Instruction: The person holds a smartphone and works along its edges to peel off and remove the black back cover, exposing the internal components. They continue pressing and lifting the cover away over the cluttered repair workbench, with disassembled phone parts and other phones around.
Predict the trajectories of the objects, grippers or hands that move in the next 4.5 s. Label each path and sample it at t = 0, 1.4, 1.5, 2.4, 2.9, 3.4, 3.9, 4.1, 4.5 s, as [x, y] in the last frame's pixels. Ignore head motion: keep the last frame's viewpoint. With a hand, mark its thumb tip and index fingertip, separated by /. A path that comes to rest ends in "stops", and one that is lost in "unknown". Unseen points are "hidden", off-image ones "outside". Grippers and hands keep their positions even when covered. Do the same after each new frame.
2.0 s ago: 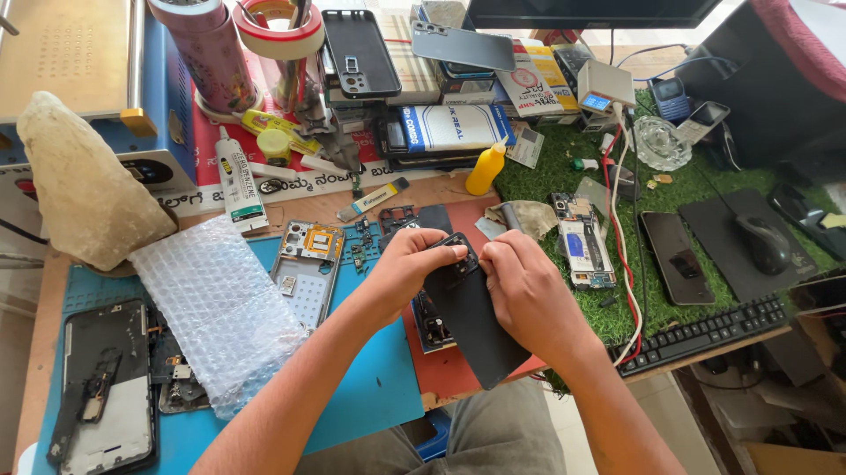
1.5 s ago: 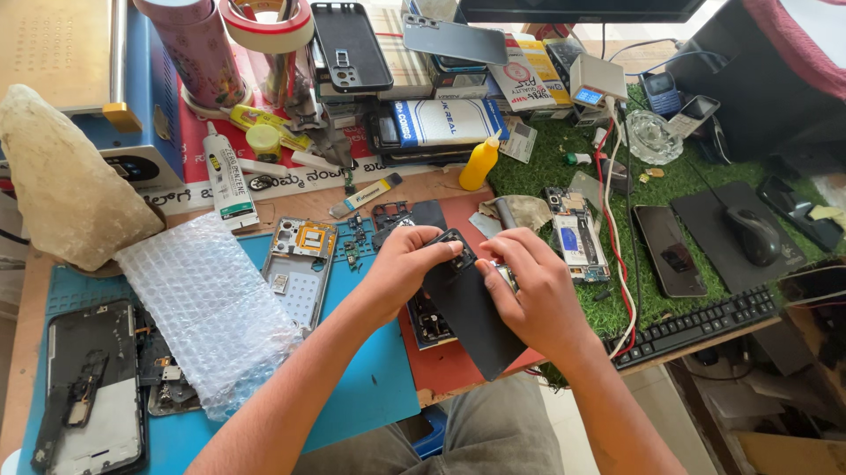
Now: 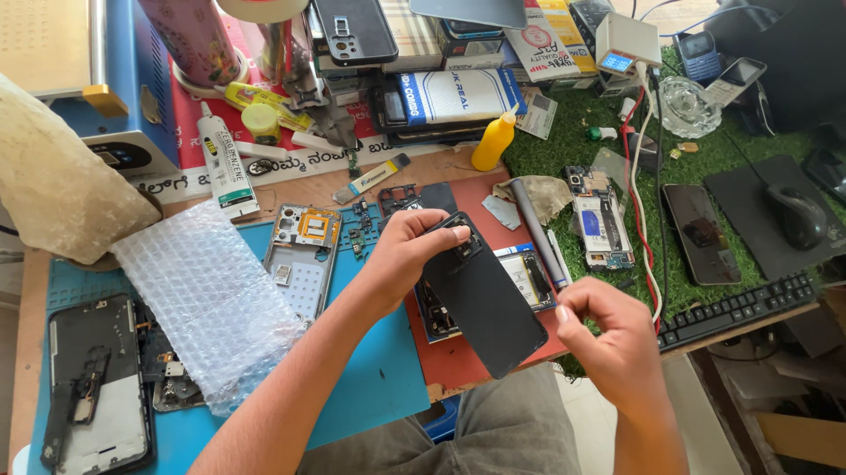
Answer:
left hand: [463, 232]/[468, 245] [486, 245]/[493, 271] [485, 246]/[492, 271] [491, 249]/[493, 272] [495, 250]/[492, 274] [491, 247]/[490, 271] [485, 241]/[486, 267] [491, 246]/[490, 269] [497, 254]/[492, 272]
right hand: [564, 312]/[568, 316] [513, 272]/[504, 271] [513, 271]/[505, 270] [517, 277]/[509, 277] [516, 275]/[511, 277] [522, 273]/[522, 279] [536, 279]/[528, 281] [517, 278]/[512, 276] [519, 285]/[523, 286]

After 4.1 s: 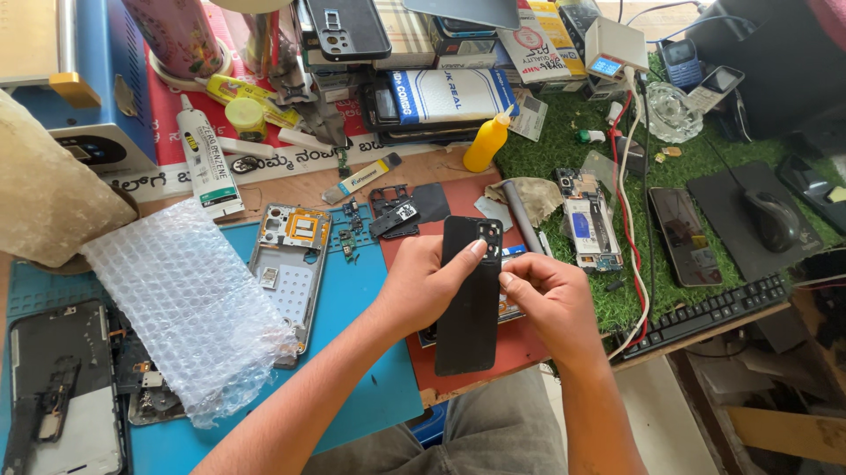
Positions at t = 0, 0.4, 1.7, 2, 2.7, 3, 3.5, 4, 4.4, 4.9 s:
right hand: [507, 279]/[501, 277] [508, 287]/[512, 287] [537, 296]/[520, 292] [503, 281]/[497, 283] [506, 286]/[498, 284] [508, 288]/[499, 287] stops

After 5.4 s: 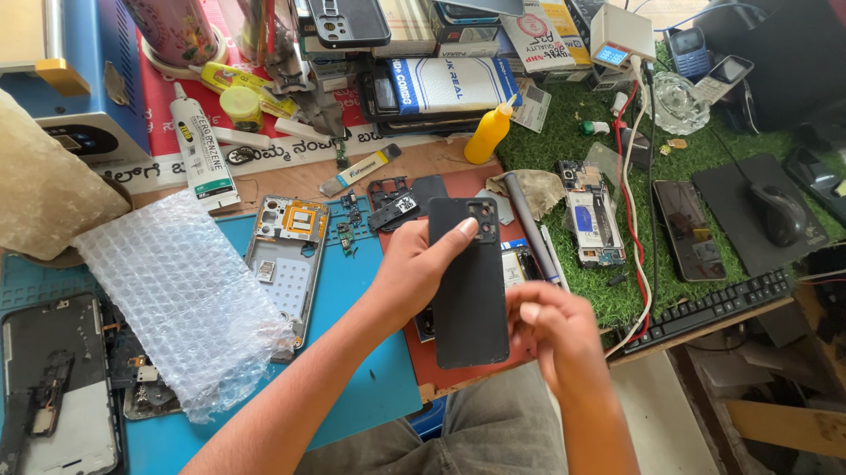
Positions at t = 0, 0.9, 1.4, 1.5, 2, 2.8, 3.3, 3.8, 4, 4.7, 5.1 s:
right hand: [531, 310]/[508, 299] [518, 346]/[501, 346] [512, 339]/[504, 344] [513, 338]/[503, 342] [522, 346]/[497, 340] [525, 355]/[502, 347] [520, 356]/[502, 347] [517, 353]/[506, 352] [528, 358]/[505, 352] [516, 350]/[503, 347] [523, 356]/[504, 349]

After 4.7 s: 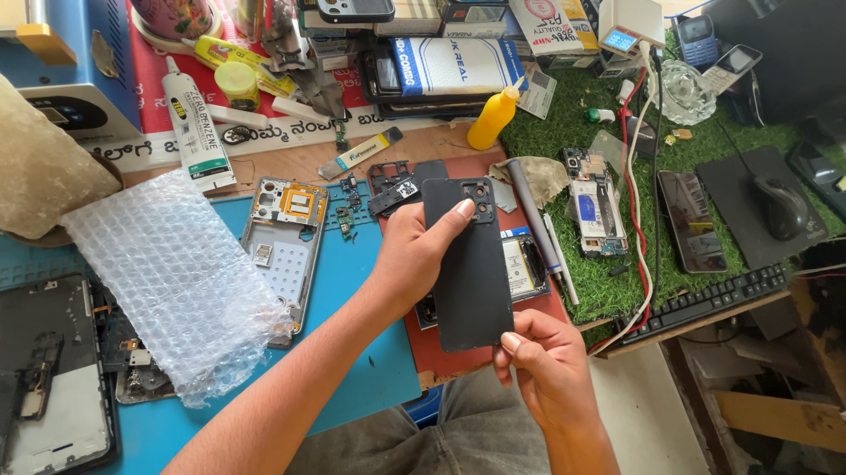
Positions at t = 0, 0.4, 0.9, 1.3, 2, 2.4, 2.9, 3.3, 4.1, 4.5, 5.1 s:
right hand: [514, 339]/[501, 336] [521, 345]/[502, 338] [513, 339]/[506, 340] [528, 348]/[507, 337] [532, 342]/[511, 339] [520, 340]/[509, 339] [524, 326]/[518, 339] [527, 333]/[505, 329] [513, 336]/[515, 345] [508, 323]/[521, 346] [523, 330]/[512, 322]

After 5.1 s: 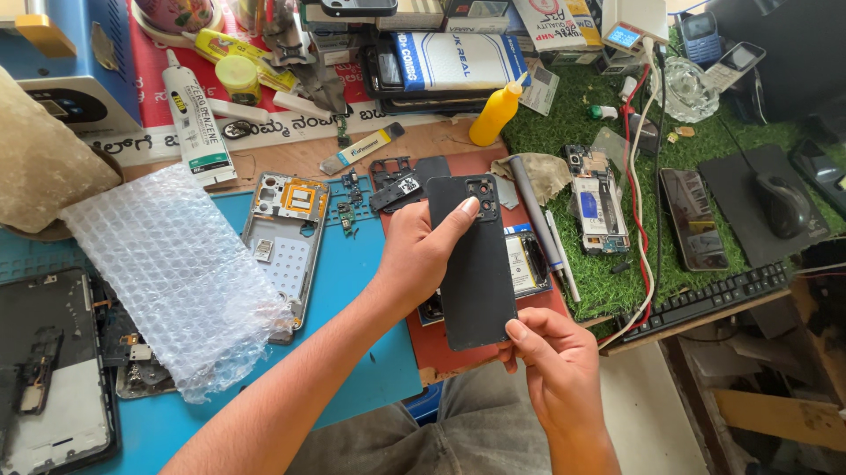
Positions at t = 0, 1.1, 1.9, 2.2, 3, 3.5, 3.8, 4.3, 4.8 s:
black phone back cover: [472, 261] [463, 252] [453, 237] [449, 216] [467, 139] [471, 136] [478, 142] [479, 141] [485, 140]
left hand: [473, 204]/[470, 235] [462, 196]/[463, 227] [449, 180]/[450, 213] [424, 152]/[437, 198] [460, 209]/[467, 218] [456, 220]/[464, 226] [457, 230]/[462, 233] stops
right hand: [523, 327]/[512, 319] [507, 328]/[506, 310] [503, 301]/[508, 285] [508, 253]/[499, 251] [502, 191]/[494, 200] [490, 201]/[488, 209] [487, 209]/[481, 209] [482, 211]/[480, 213] [479, 215]/[477, 217]

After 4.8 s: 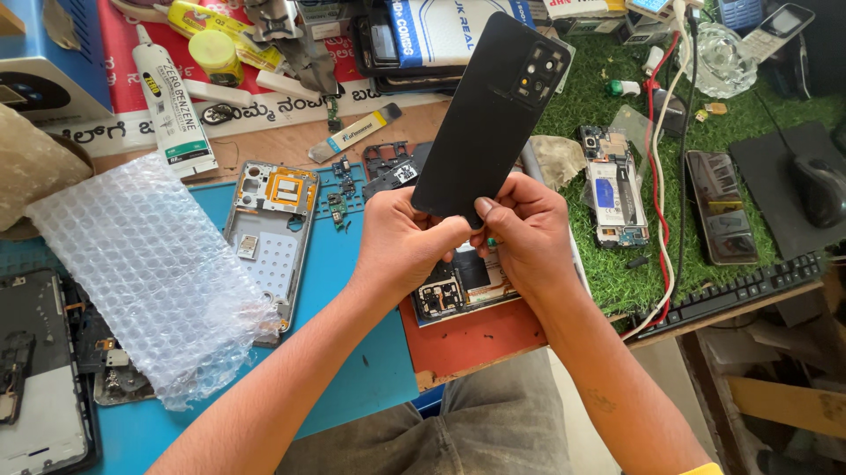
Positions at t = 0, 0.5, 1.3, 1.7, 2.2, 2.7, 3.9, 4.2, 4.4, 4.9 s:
left hand: [464, 223]/[466, 221] [452, 212]/[453, 220] [459, 212]/[460, 220] [474, 207]/[468, 216] [453, 211]/[452, 222] [455, 219]/[457, 223] [450, 216]/[451, 220] stops

